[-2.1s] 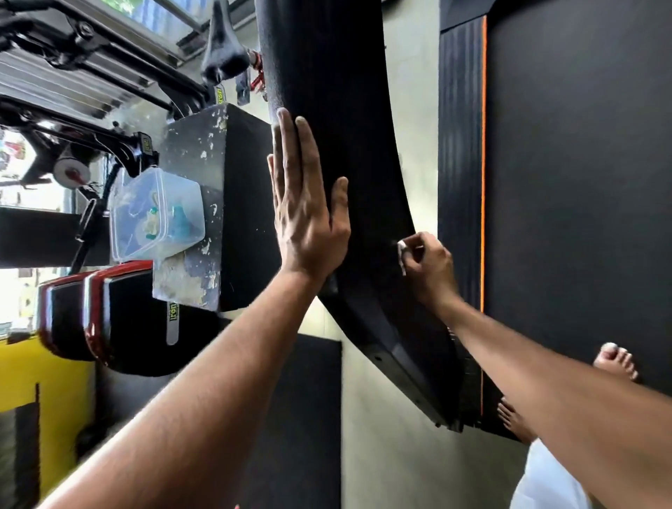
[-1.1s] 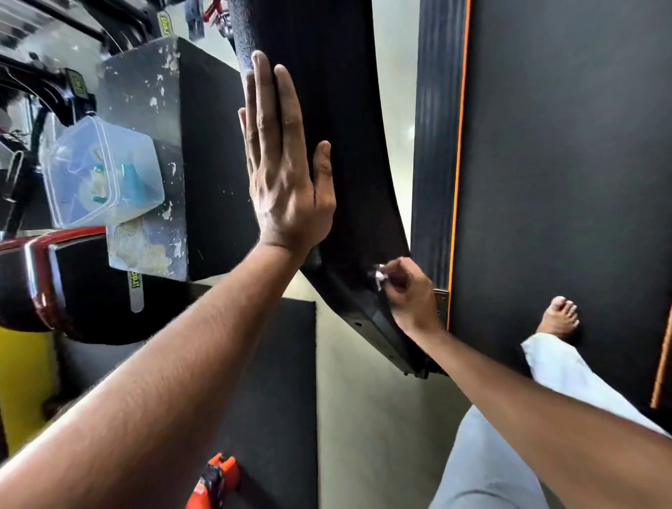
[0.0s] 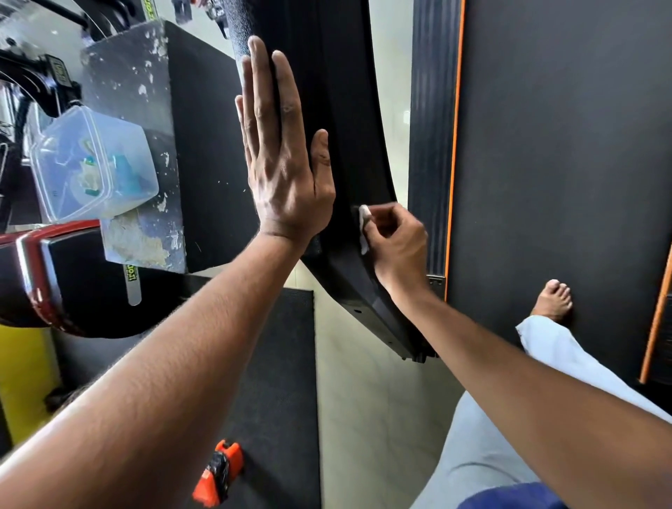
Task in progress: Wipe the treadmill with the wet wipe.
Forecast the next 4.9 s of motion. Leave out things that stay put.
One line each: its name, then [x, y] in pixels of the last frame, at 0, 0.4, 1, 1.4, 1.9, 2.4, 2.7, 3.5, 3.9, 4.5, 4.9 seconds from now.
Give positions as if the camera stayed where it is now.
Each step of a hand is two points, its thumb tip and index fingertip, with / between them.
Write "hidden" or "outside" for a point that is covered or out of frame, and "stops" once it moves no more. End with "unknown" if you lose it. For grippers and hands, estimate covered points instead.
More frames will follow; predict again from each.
white wet wipe: [363, 226] [370, 239] [379, 256] outside hidden hidden outside outside outside outside outside
left hand: [313, 126]/[269, 70] [311, 126]/[269, 71] [313, 133]/[274, 60] [326, 130]/[280, 47] unknown
right hand: [368, 228]/[369, 225] [396, 184]/[398, 186] [384, 232]/[384, 231] outside unknown

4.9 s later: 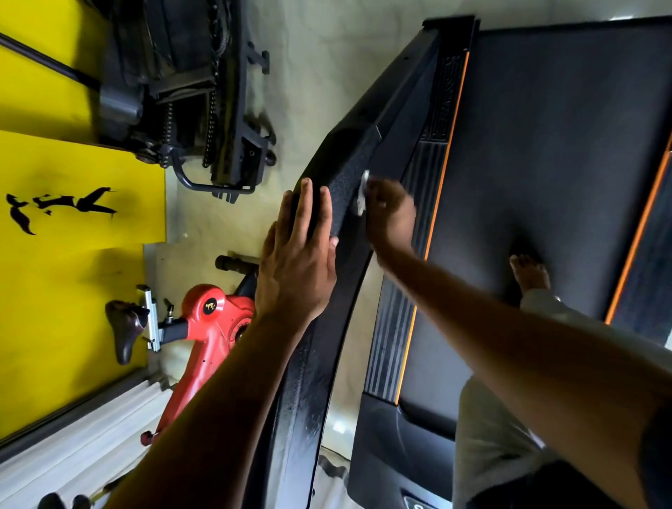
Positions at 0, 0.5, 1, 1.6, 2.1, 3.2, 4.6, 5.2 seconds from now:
white wet wipe: [362, 193] [376, 202] [344, 289] [353, 295] [377, 230] [310, 375] [304, 419] [309, 409]
left hand: [330, 235]/[315, 190] [329, 234]/[314, 190] [330, 234]/[316, 188] [330, 233]/[317, 186] [330, 232]/[315, 186] [288, 389]/[271, 347] outside/[233, 478] outside/[233, 476]
right hand: [369, 189]/[363, 197] [379, 192]/[382, 206] [348, 295]/[343, 283] [355, 301]/[352, 294] [380, 223]/[373, 237] [318, 357]/[318, 357] [305, 425]/[302, 418] [310, 403]/[315, 401]

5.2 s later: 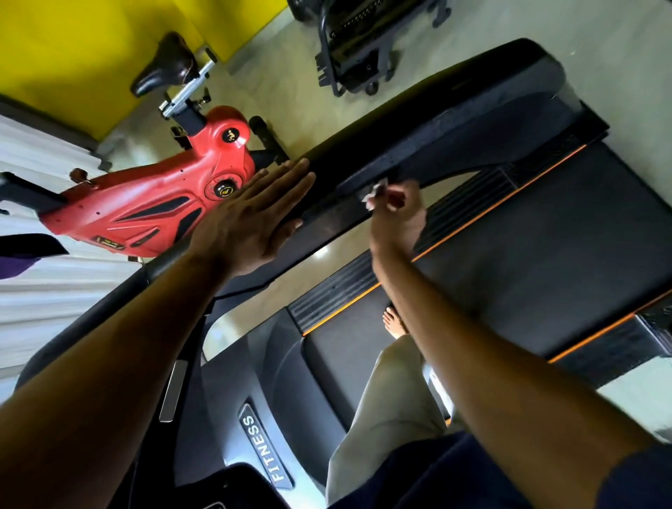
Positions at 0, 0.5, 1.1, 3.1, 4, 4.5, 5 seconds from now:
white wet wipe: [374, 195] [389, 186] [337, 224] [365, 219] [391, 193] [386, 200] [313, 250]
left hand: [297, 214]/[303, 170] [287, 210]/[300, 171] [235, 248]/[247, 211] [207, 261]/[210, 220] stops
right hand: [380, 190]/[384, 194] [389, 188]/[394, 183] [333, 226]/[341, 222] [394, 214]/[391, 207] [402, 197]/[404, 189] [398, 199]/[396, 190] [323, 244]/[326, 238]

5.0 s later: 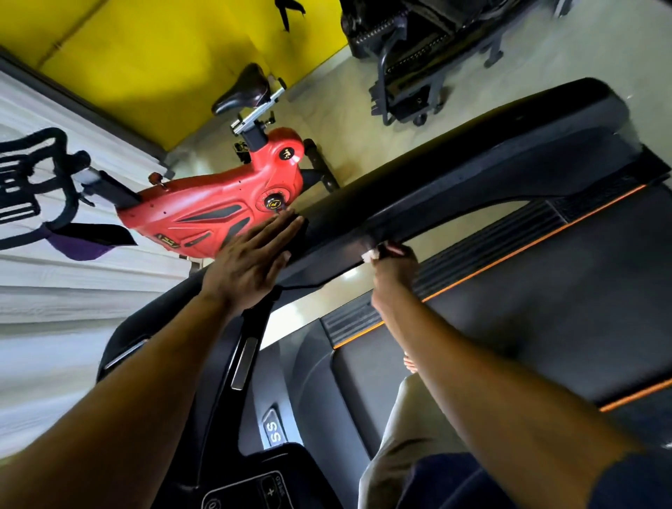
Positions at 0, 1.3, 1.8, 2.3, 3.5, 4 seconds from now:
white wet wipe: [371, 255] [549, 163] [634, 134] [616, 111] [580, 94] [594, 77]
left hand: [286, 250]/[295, 218] [492, 182]/[500, 123] [559, 139]/[562, 75] [570, 134]/[568, 70] [583, 117]/[575, 58] [584, 117]/[575, 58]
right hand: [380, 252]/[385, 245] [563, 145]/[567, 142] [641, 120]/[640, 119] [625, 105]/[619, 102] [592, 92]/[579, 103] [592, 83]/[579, 97]

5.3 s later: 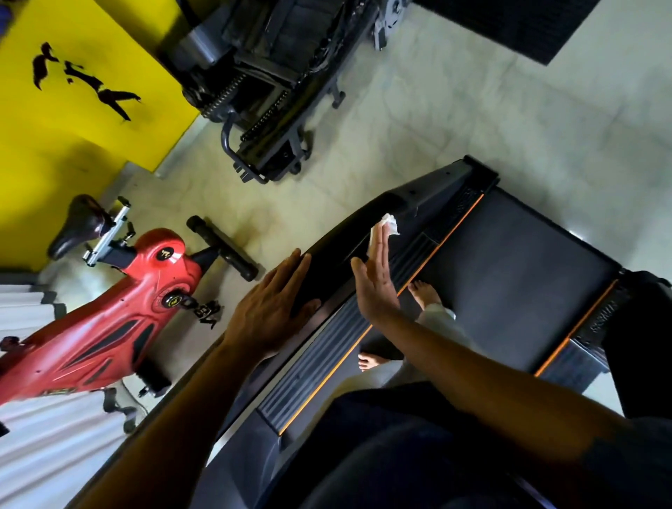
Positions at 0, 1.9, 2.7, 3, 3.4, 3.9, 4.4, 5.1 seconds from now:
white wet wipe: [387, 224] [312, 251] [353, 266] [362, 259] [323, 307] [274, 284] [273, 280] [223, 347]
left hand: [319, 299]/[305, 251] [301, 302]/[274, 275] [289, 329]/[250, 310] [286, 333]/[248, 312] [256, 355]/[217, 337] [254, 353]/[217, 336] [200, 384]/[180, 381] [194, 400]/[165, 385]
right hand: [360, 251]/[375, 220] [330, 244]/[302, 243] [356, 258]/[356, 264] [358, 259]/[361, 265] [332, 294]/[333, 302] [280, 279]/[274, 281] [267, 283]/[261, 288] [238, 338]/[228, 346]

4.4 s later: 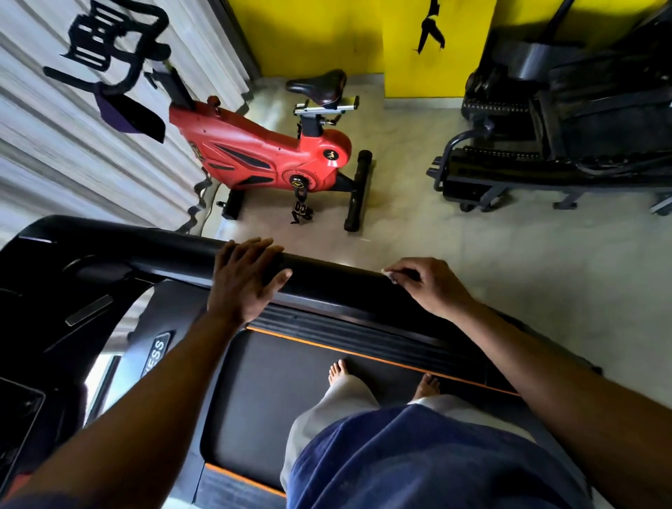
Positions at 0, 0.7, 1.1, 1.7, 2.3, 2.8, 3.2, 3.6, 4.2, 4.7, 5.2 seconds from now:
white wet wipe: [388, 275] [319, 269] [346, 300] [332, 303] [263, 252] [259, 249] [265, 252] [230, 258] [176, 240] [142, 238] [139, 265]
left hand: [284, 269]/[275, 250] [273, 273]/[269, 243] [244, 273]/[237, 242] [234, 276]/[235, 240] [198, 253]/[199, 233] [193, 255]/[197, 233] [155, 267]/[148, 228] [134, 251]/[144, 223] [119, 245]/[122, 220] [111, 244]/[123, 221] [108, 245]/[122, 221]
right hand: [383, 272]/[376, 269] [331, 276]/[321, 273] [351, 302]/[344, 299] [337, 307]/[334, 305] [269, 256]/[263, 248] [260, 252]/[255, 246] [266, 254]/[262, 251] [232, 264]/[229, 258] [179, 245]/[172, 236] [149, 239]/[142, 239] [153, 282]/[159, 286]

